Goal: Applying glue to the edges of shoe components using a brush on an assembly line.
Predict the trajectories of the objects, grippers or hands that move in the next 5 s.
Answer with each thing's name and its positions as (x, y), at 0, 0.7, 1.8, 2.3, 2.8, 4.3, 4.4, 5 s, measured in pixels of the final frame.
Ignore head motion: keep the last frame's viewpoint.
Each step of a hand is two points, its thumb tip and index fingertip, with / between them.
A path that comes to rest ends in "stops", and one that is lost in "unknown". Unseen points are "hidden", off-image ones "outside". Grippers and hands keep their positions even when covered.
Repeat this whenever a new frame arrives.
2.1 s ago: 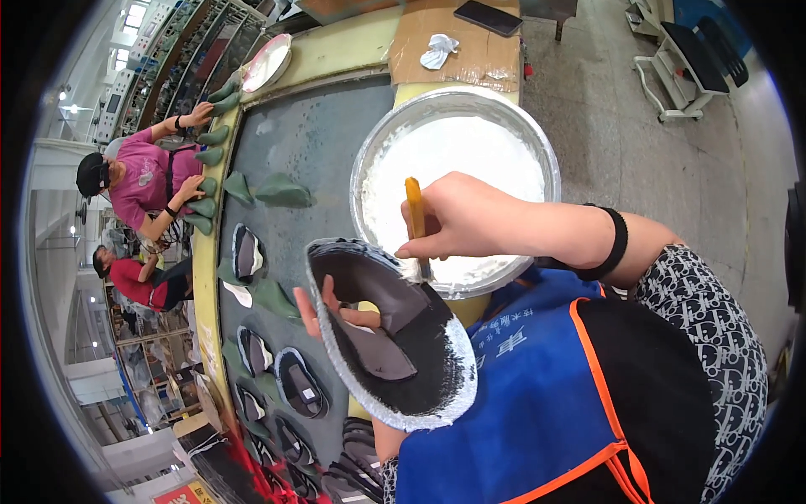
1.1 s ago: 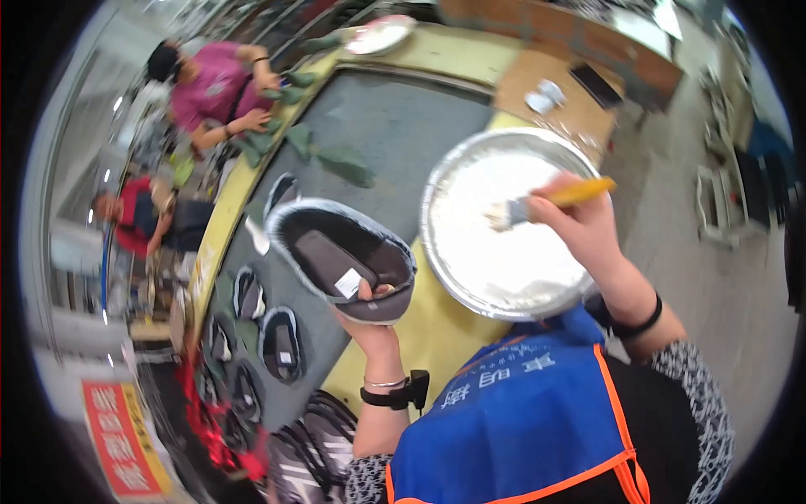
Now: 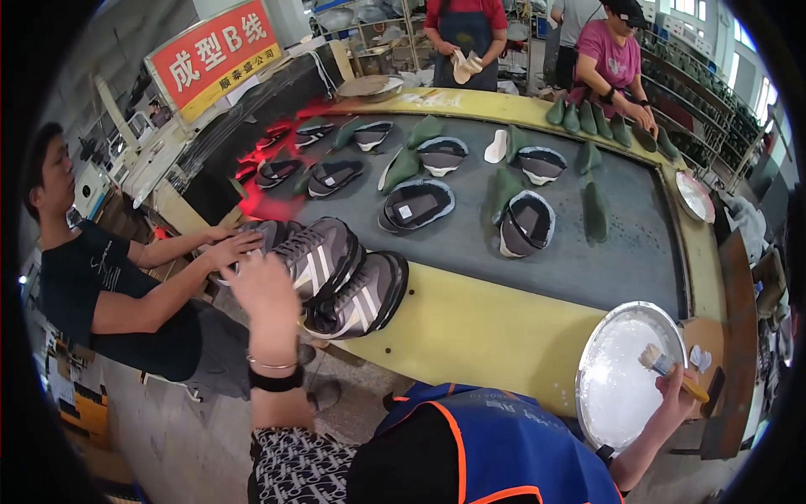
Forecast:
yellow-handled glue brush: (674, 374) (663, 387) (662, 398) (644, 390) (668, 380) (700, 353) stops
gray and black shoe upper: (315, 256) (315, 256) (535, 336) (549, 314) (539, 284) (576, 305) stops
stack of gray shoe uppers: (325, 270) (325, 270) (524, 350) (492, 347) stops
left hand: (287, 280)/(275, 265) (312, 285)/(300, 266) (486, 351)/(537, 341) (533, 324)/(555, 271) (544, 282)/(552, 262) (570, 307)/(563, 273) stops
right hand: (679, 368)/(675, 369) (666, 381)/(665, 385) (666, 396)/(663, 397) (639, 388)/(646, 388) (672, 373)/(668, 375) (692, 340)/(692, 337) stops

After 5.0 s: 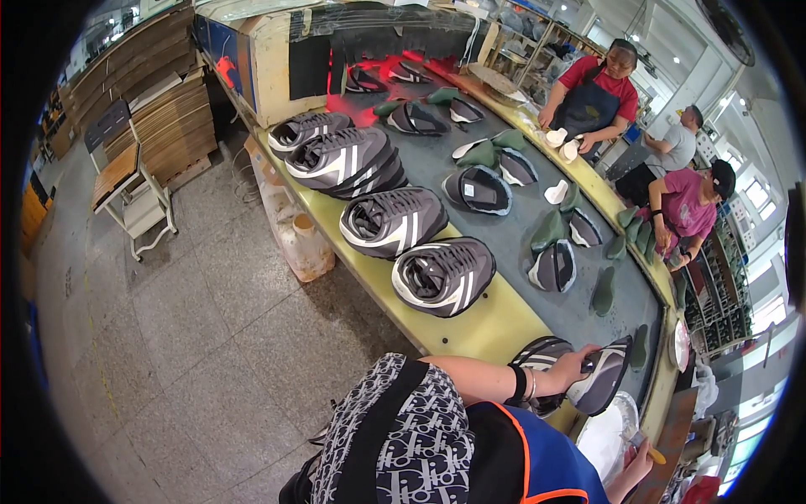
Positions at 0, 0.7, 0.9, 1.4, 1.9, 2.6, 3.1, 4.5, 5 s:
yellow-handled glue brush: (649, 451) (650, 450) (650, 450) (647, 449) (645, 452) (612, 460) (628, 446) (628, 448) (649, 441)
gray and black shoe upper: (601, 375) (601, 377) (602, 377) (600, 377) (598, 378) (595, 391) (591, 408) (635, 382) (640, 370)
left hand: (589, 374)/(599, 346) (589, 375)/(601, 346) (590, 375)/(601, 346) (589, 376)/(601, 347) (585, 377)/(598, 349) (596, 376)/(594, 385) (600, 388)/(594, 397) (625, 388)/(620, 385) (644, 373)/(636, 373)
right hand: (649, 439)/(645, 440) (649, 437)/(646, 438) (649, 436)/(646, 438) (645, 437)/(641, 439) (641, 439)/(636, 442) (612, 455)/(613, 456) (626, 442)/(629, 444) (627, 440)/(625, 448) (651, 431)/(645, 442)

